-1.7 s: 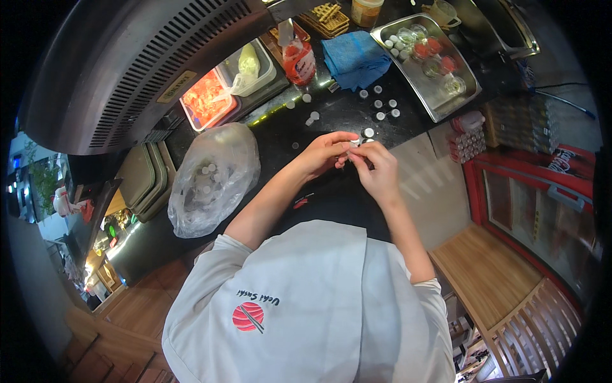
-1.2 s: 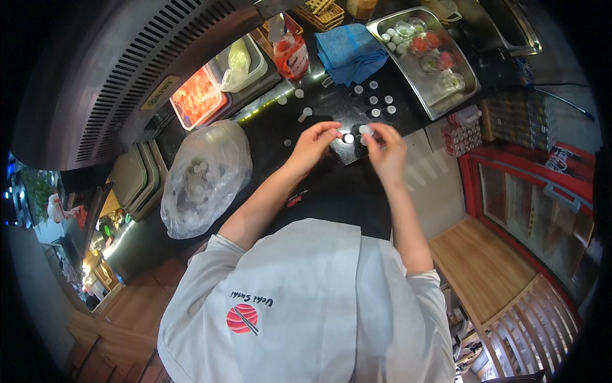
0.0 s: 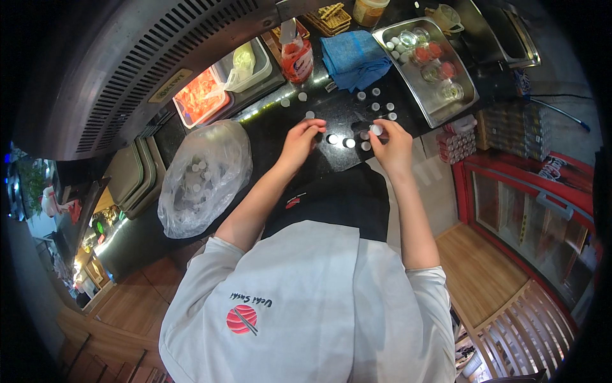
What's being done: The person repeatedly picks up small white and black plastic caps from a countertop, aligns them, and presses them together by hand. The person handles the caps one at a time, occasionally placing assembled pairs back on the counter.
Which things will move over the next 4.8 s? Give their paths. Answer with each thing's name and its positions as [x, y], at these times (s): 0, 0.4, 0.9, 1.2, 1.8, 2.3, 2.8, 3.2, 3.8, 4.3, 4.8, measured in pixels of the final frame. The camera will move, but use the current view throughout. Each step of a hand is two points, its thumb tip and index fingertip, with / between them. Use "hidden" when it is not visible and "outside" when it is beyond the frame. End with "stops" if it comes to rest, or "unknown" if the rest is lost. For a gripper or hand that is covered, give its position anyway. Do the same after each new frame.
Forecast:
small dark sauce bottle: [376, 134] [350, 164] [351, 171] [345, 182] [350, 171] [367, 165] [385, 173] [386, 176] [367, 174] [359, 187] [354, 171]
white plastic cap: [376, 129] [357, 164] [357, 176] [349, 188] [359, 174] [387, 167] [408, 175] [410, 177] [381, 177] [369, 190] [364, 175]
left hand: [315, 126]/[323, 123] [356, 143]/[361, 165] [350, 140]/[357, 162] [357, 155]/[354, 174] [354, 147]/[359, 166] [357, 135]/[378, 156] [384, 182]/[397, 156] [382, 188]/[394, 161] [362, 140]/[376, 168] [368, 153]/[369, 180] [350, 137]/[368, 154]
right hand: [370, 133]/[375, 122] [351, 175]/[358, 155] [345, 179]/[363, 172] [351, 197]/[352, 182] [354, 181]/[358, 162] [380, 174]/[383, 154] [399, 182]/[403, 162] [400, 187]/[407, 160] [368, 193]/[382, 166] [364, 209]/[371, 180] [360, 191]/[364, 160]

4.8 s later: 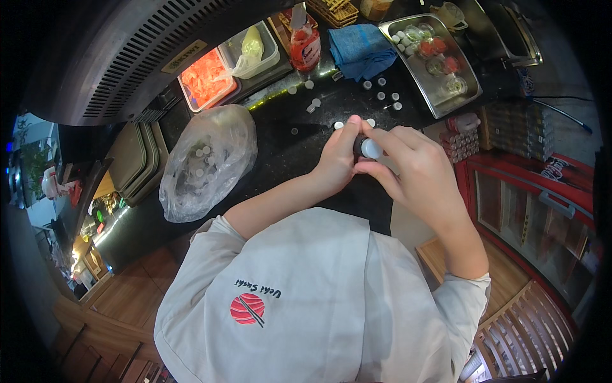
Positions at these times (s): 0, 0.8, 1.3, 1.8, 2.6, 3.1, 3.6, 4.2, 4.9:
small dark sauce bottle: [361, 146] [364, 160] [358, 147] [354, 144] [376, 134] [379, 121] stops
white plastic cap: [371, 148] [372, 161] [369, 147] [364, 145] [379, 131] [380, 118] stops
white plastic cap: [292, 90] [292, 90] [292, 90] [292, 90] [292, 90] [290, 89] [358, 114] [399, 103] [399, 103]
left hand: [357, 117]/[374, 134] [369, 133]/[375, 153] [349, 121]/[364, 141] [348, 119]/[358, 143] [347, 124]/[348, 115] [292, 94]/[290, 93] [352, 116]/[357, 122] [335, 111]/[342, 114] [333, 114]/[340, 116]
right hand: [367, 165]/[371, 134] [375, 171]/[377, 155] [365, 161]/[371, 140] [362, 153]/[366, 136] [376, 133]/[381, 127] [379, 121]/[380, 111] [357, 124]/[358, 110] [396, 108]/[402, 102] [394, 108]/[402, 104]

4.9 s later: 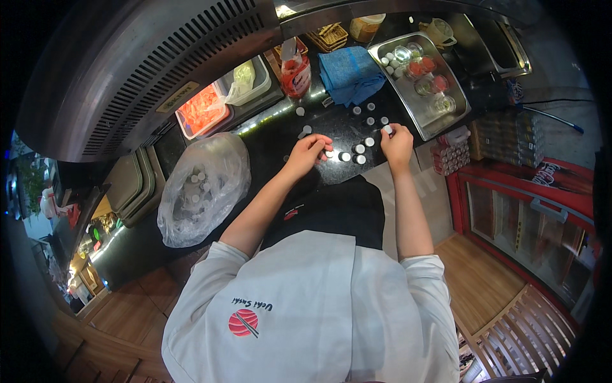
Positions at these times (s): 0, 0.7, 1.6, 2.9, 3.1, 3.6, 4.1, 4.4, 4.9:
small dark sauce bottle: [387, 133] [388, 142] [360, 169] [346, 184] [345, 185] [346, 185] [346, 185] [343, 174] [347, 169]
white plastic cap: [387, 128] [389, 137] [369, 173] [353, 193] [353, 196] [353, 194] [353, 193] [352, 178] [367, 158]
left hand: [324, 141]/[330, 142] [323, 144]/[330, 145] [359, 146]/[364, 164] [353, 162]/[359, 180] [352, 163]/[357, 179] [350, 170]/[353, 186] [349, 163]/[354, 180] [340, 153]/[348, 169] [344, 167]/[344, 162]
right hand: [384, 131]/[391, 126] [386, 135]/[392, 133] [368, 177]/[368, 161] [348, 198]/[358, 185] [347, 199]/[360, 187] [354, 205]/[352, 193] [350, 192]/[361, 186] [348, 180]/[354, 173] [352, 167]/[354, 170]

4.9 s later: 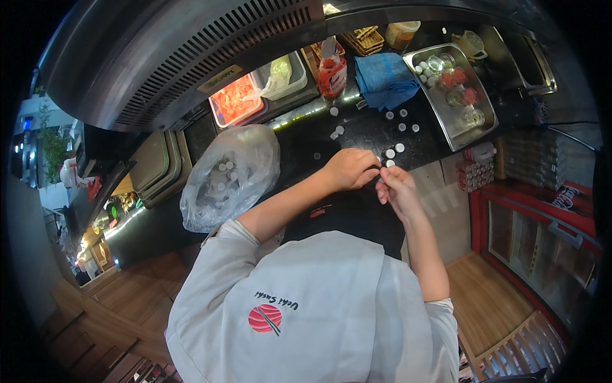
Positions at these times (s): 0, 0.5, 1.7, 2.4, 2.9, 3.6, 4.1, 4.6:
small dark sauce bottle: [377, 170] [404, 157] hidden [406, 155] stops
small dark sauce bottle: [415, 129] [415, 129] [415, 129] [414, 131] [421, 138] [403, 171] [404, 193] [400, 192]
white plastic cap: [397, 162] [406, 152] stops
white plastic cap: [334, 111] [332, 109] [385, 162] [416, 125] [422, 131] [421, 172] [420, 201] [416, 207]
left hand: [374, 169]/[374, 164] [334, 114]/[333, 103] [375, 167]/[378, 172] [355, 171]/[358, 179] [351, 157]/[360, 160] [401, 142]/[408, 166] [404, 171]/[409, 191] [402, 163]/[404, 183]
right hand: [382, 169]/[383, 173] [403, 154]/[408, 148] [378, 168]/[379, 152] [411, 132]/[417, 124] [416, 135]/[421, 129] [408, 183]/[415, 161] [408, 209]/[415, 187] [414, 213]/[411, 194]

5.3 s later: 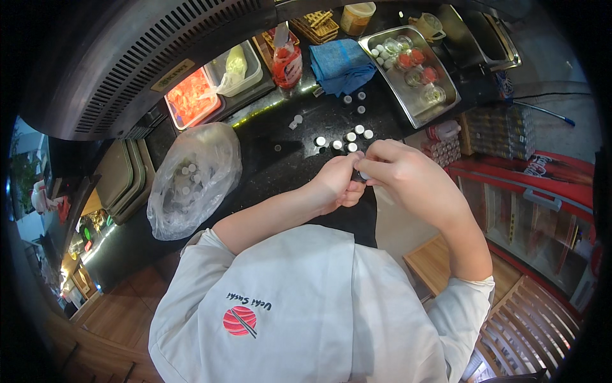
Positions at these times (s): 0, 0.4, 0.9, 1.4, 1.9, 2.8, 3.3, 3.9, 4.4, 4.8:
small dark sauce bottle: [359, 175] [354, 179] [351, 178] [350, 161] [367, 154] [409, 81] [387, 71] stops
white plastic cap: hidden hidden hidden [361, 161] [378, 155] [410, 77] [387, 69] stops
white plastic cap: [298, 119] [298, 119] [298, 119] [298, 119] [298, 119] hidden hidden [341, 132] [350, 145] [337, 146]
left hand: [359, 154]/[365, 169] [363, 163]/[362, 178] [357, 157]/[359, 175] [349, 140]/[356, 157] [357, 136]/[363, 150] [308, 127]/[305, 111] [302, 114]/[302, 106] [335, 121]/[347, 124] [343, 142]/[346, 141] [334, 140]/[338, 146]
right hand: [376, 182]/[366, 166] [378, 194]/[365, 181] [368, 192]/[362, 172] [360, 175]/[366, 154] [366, 165]/[372, 152] [404, 78]/[412, 78] [399, 75]/[400, 69] [344, 130]/[346, 120] [350, 145]/[348, 141] [339, 146]/[337, 133]

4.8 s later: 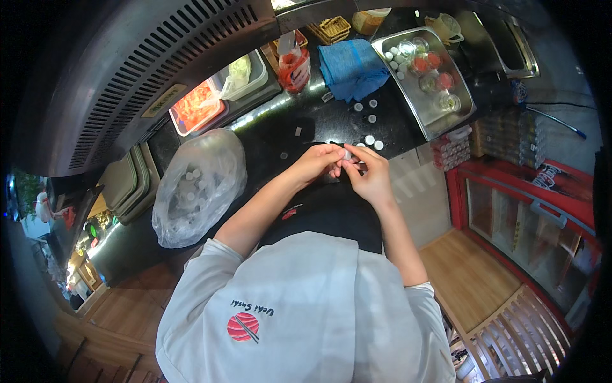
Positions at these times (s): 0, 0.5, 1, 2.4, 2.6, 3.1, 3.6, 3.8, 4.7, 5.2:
small dark sauce bottle: [372, 120] [376, 122] [375, 122] [339, 149] [329, 161] [339, 178] [334, 190] [335, 202] [335, 180] [336, 178]
white plastic cap: [345, 154] [374, 117] [372, 117] [317, 172] [311, 179] [340, 193] [338, 209] [338, 207] [339, 198] [341, 195]
left hand: [342, 151]/[347, 158] [319, 145]/[330, 142] [314, 143]/[323, 142] [324, 134]/[342, 144] [326, 139]/[339, 152] [342, 154]/[349, 174] [342, 163]/[342, 185] [348, 179]/[340, 197] [338, 153]/[343, 173] [329, 150]/[341, 168]
right hand: [347, 159]/[346, 145] [376, 122]/[379, 113] [373, 123]/[375, 112] [338, 160]/[331, 146] [333, 170]/[327, 155] [351, 192]/[344, 173] [346, 207]/[345, 197] [354, 219]/[343, 211] [348, 200]/[351, 181] [337, 196]/[345, 174]

